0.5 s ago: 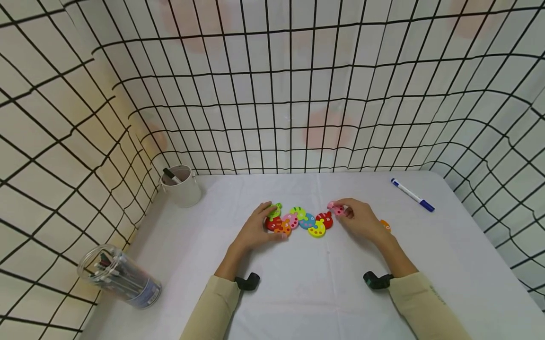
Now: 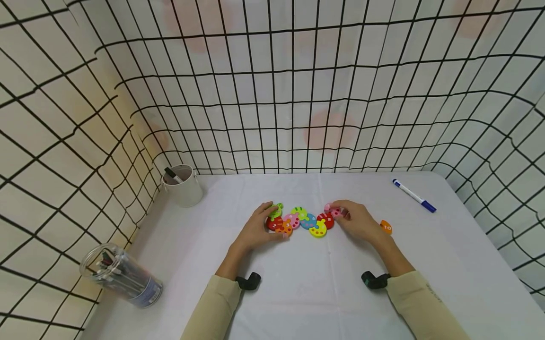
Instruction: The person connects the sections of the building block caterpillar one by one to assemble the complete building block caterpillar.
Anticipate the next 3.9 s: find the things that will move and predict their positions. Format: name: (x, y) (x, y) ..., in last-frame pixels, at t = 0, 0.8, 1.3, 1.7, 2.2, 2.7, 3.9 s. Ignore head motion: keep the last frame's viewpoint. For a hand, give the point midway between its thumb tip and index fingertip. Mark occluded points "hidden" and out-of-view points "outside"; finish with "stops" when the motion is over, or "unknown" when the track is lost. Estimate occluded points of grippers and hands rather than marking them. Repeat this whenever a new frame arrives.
orange caterpillar block: (386, 227) (386, 227) (384, 227) (383, 227) (383, 228) (382, 226) (355, 218)
right hand: (336, 212) (337, 214) (360, 218) (381, 224) (385, 228) (383, 226) (357, 218)

